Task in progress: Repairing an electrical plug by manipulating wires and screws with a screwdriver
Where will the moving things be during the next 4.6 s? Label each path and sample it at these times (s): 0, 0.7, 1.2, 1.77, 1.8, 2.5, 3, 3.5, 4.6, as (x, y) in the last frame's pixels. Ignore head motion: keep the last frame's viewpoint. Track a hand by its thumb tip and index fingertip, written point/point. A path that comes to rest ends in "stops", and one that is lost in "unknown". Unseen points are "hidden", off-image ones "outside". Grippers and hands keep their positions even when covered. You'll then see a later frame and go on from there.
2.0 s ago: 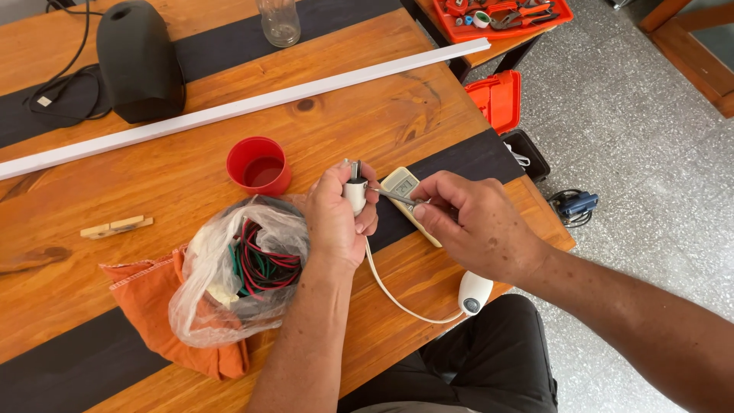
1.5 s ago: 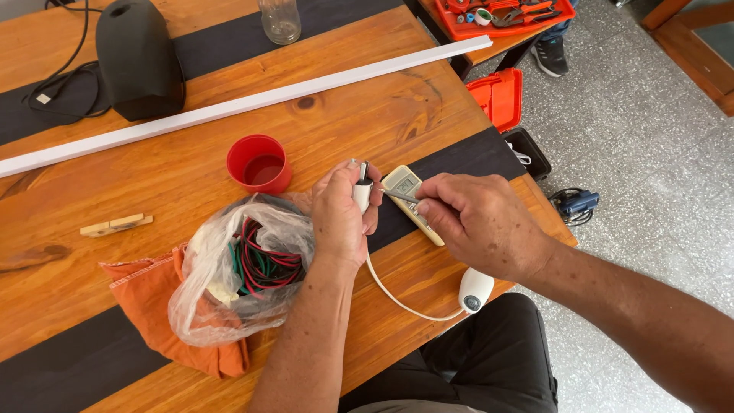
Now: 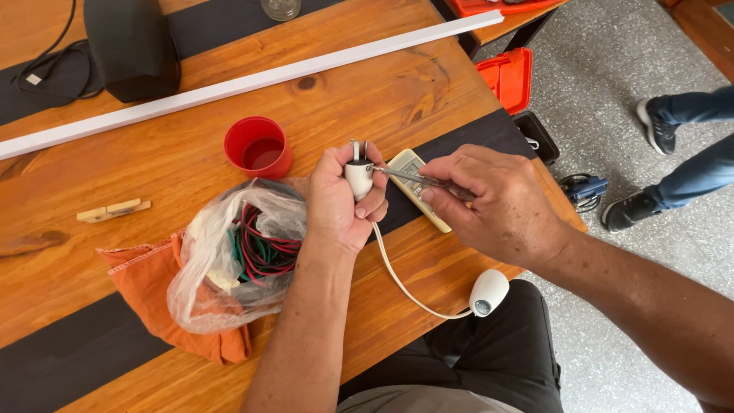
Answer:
white plug with short cord and socket: (359, 177) (358, 176) (359, 177) (360, 178) (360, 178) (375, 182) (373, 184) (379, 193) (389, 203)
thin screwdriver with clear handle: (424, 180) (426, 181) (425, 182) (411, 186) (411, 186) (434, 187) (426, 190) (434, 197) (440, 216)
left hand: (356, 146)/(377, 155) (352, 146)/(375, 157) (352, 147)/(374, 156) (349, 148)/(375, 158) (349, 149)/(375, 158) (369, 152)/(388, 161) (369, 155)/(386, 164) (379, 165)/(386, 168) (391, 170)/(409, 182)
right hand: (424, 183)/(422, 182) (426, 186)/(423, 175) (422, 187)/(421, 174) (422, 194)/(422, 184) (422, 195)/(422, 185) (438, 215)/(437, 196) (437, 194)/(444, 187) (441, 200)/(441, 219) (452, 212)/(458, 226)

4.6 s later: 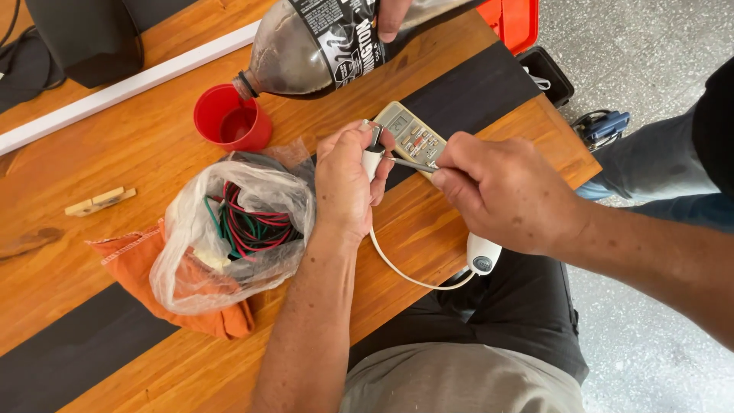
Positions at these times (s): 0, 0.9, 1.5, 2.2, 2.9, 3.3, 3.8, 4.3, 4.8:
thin screwdriver with clear handle: (427, 169) (427, 168) (424, 172) (425, 177) (432, 166) (409, 164) (411, 167) (420, 171) (423, 171)
right hand: (440, 163)/(448, 178) (440, 174)/(427, 161) (436, 179)/(424, 167) (430, 171)/(420, 176) (447, 174)/(436, 157) (443, 180)/(422, 159) (428, 186)/(416, 160) (431, 176)/(414, 170) (430, 172)/(414, 172)

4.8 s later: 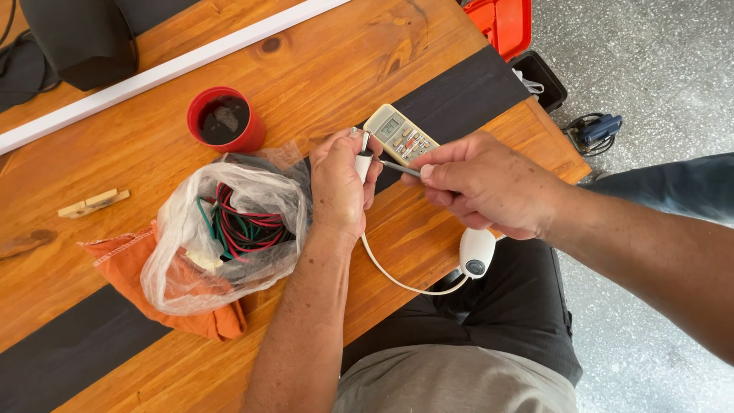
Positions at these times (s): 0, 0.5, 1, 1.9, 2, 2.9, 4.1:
white plug with short cord and socket: (362, 166) (365, 167) (367, 163) (351, 128) (347, 127) (336, 122) (499, 230)
thin screwdriver with clear handle: (414, 173) (418, 175) (422, 174) (439, 123) (447, 130) (456, 139) (456, 139)
left hand: (359, 135)/(375, 148) (362, 139)/(375, 148) (367, 132)/(384, 142) (347, 120)/(347, 95) (343, 116)/(341, 97) (321, 109)/(337, 112) (511, 267)/(479, 184)
right hand: (420, 174)/(405, 174) (426, 174)/(410, 179) (430, 179)/(415, 178) (449, 121)/(455, 95) (471, 118)/(478, 92) (451, 291)/(475, 273) outside

